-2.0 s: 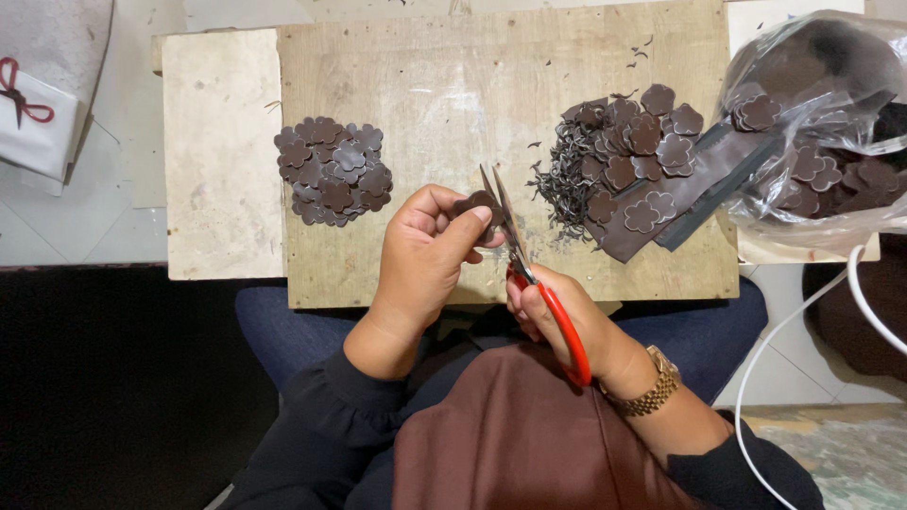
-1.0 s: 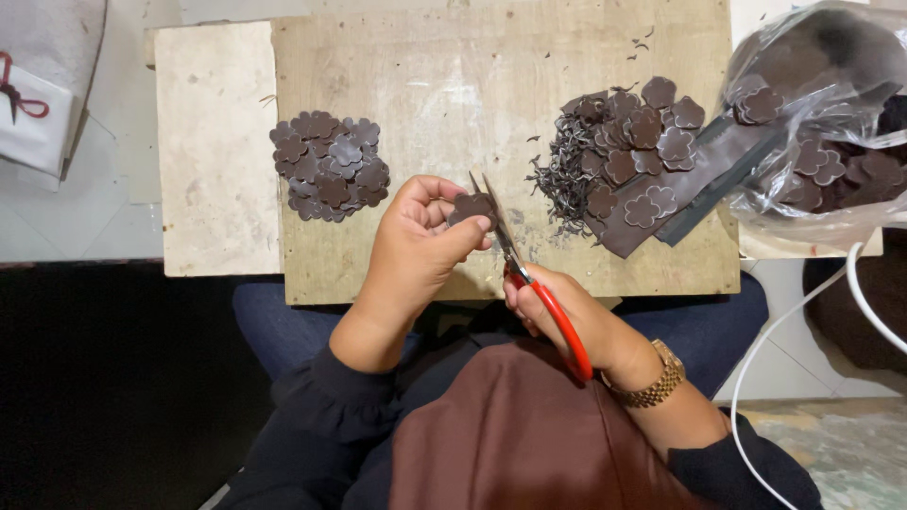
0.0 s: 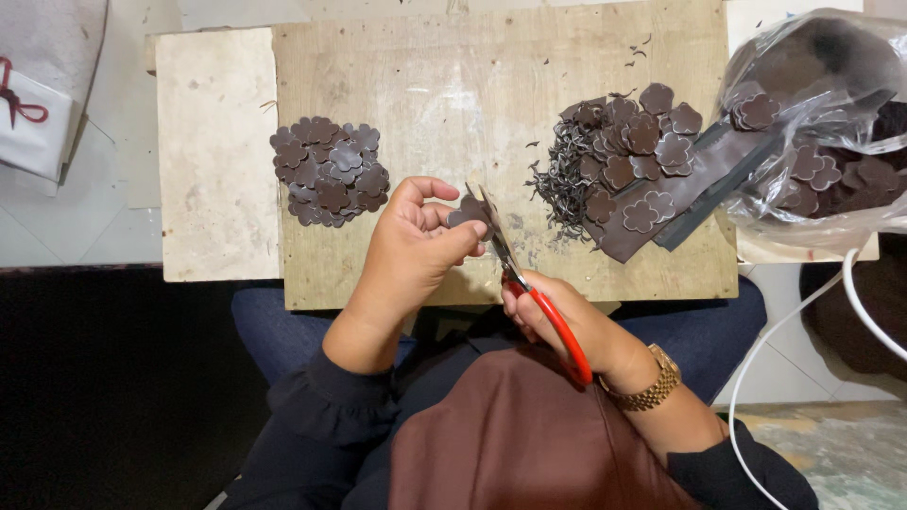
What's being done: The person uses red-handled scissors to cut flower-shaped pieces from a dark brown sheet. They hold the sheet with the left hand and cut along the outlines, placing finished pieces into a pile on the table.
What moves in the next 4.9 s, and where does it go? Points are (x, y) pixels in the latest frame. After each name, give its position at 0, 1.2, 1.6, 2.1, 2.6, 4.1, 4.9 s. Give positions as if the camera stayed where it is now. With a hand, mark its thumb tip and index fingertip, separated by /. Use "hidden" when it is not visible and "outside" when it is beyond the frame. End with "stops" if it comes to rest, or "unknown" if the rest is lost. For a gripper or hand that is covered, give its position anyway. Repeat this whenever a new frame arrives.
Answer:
dark brown flower-shaped piece: (472, 215) (478, 223) (480, 224) (481, 225) (484, 225) (498, 230) (502, 232)
left hand: (477, 225)/(457, 195) (480, 236)/(458, 202) (479, 234)/(457, 204) (484, 237)/(465, 210) (487, 236)/(467, 209) (500, 236)/(492, 230) (500, 235)/(497, 232)
right hand: (515, 300)/(513, 315) (518, 312)/(509, 316) (521, 307)/(514, 316) (523, 312)/(510, 312) (519, 319)/(506, 306) (541, 314)/(503, 302) (537, 294)/(514, 304)

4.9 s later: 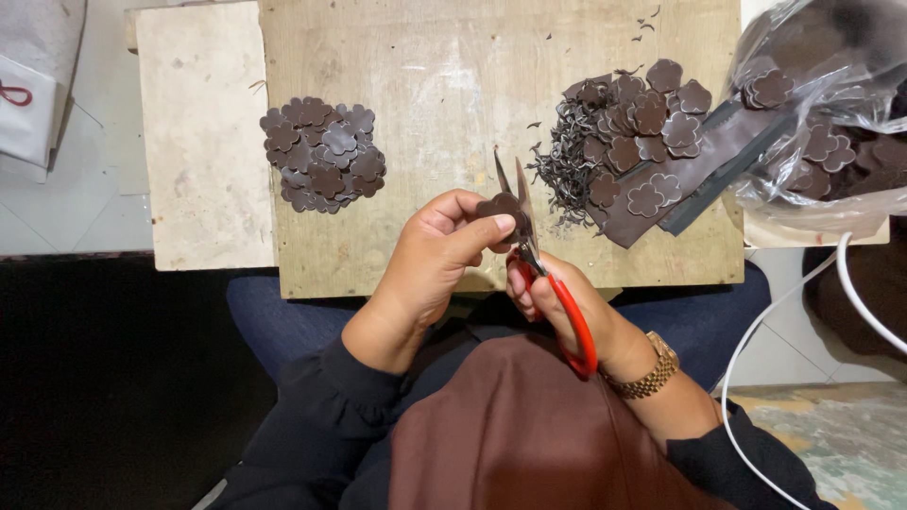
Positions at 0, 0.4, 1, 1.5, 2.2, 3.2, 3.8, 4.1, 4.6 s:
red-handled scissors: (536, 261) (534, 260) (530, 259) (526, 262) (520, 266) stops
dark brown flower-shaped piece: (503, 218) (500, 217) (493, 213) (486, 213) (471, 212) (457, 197) (467, 210) stops
left hand: (501, 221)/(497, 218) (500, 219)/(495, 218) (490, 220)/(493, 216) (478, 209)/(483, 214) (466, 205)/(471, 214) (462, 204)/(464, 203) (477, 217)/(480, 223) (478, 216)/(480, 221) (468, 215)/(471, 221)
right hand: (539, 282)/(515, 292) (536, 279)/(517, 293) (529, 279)/(518, 297) (524, 278)/(519, 298) (514, 279)/(518, 302) stops

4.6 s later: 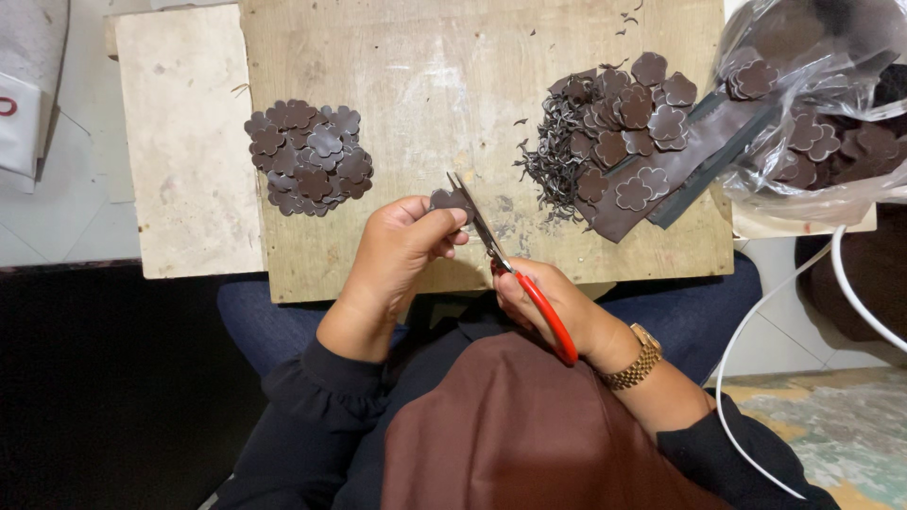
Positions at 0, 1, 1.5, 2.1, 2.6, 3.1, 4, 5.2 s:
dark brown flower-shaped piece: (451, 207) (450, 216) (453, 212) (451, 213) (464, 220) (464, 223) (481, 226) (487, 217)
left hand: (455, 214)/(459, 221) (459, 226)/(462, 232) (457, 220)/(461, 228) (456, 224)/(459, 233) (467, 230)/(470, 238) (457, 218)/(455, 217) (480, 228)/(471, 224) (488, 220)/(483, 218)
right hand: (501, 277)/(507, 302) (497, 290)/(505, 309) (504, 284)/(504, 307) (501, 294)/(503, 312) (510, 296)/(503, 309) (505, 299)/(501, 307) (525, 290)/(486, 300) (513, 271)/(499, 288)

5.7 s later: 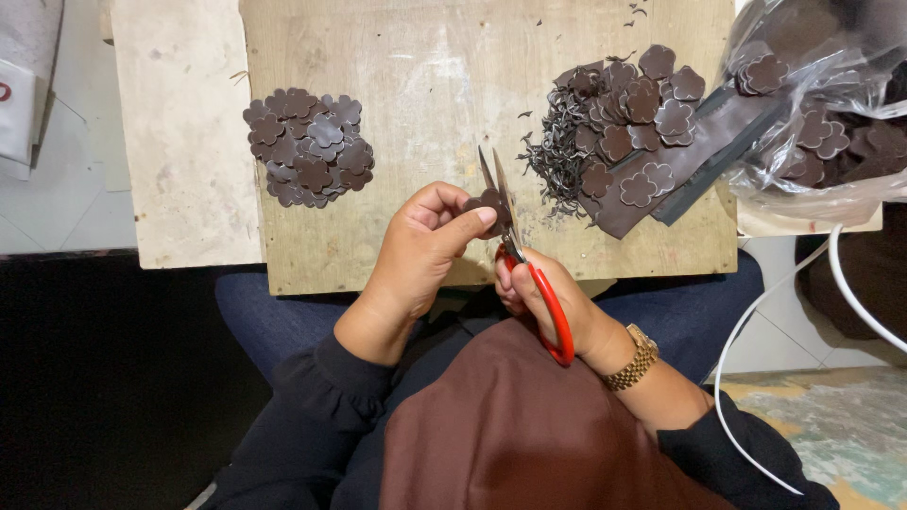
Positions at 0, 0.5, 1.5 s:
dark brown flower-shaped piece: (486, 213) (481, 212) (456, 209)
left hand: (486, 212)/(476, 209) (478, 211)/(463, 211) (453, 200)/(441, 202)

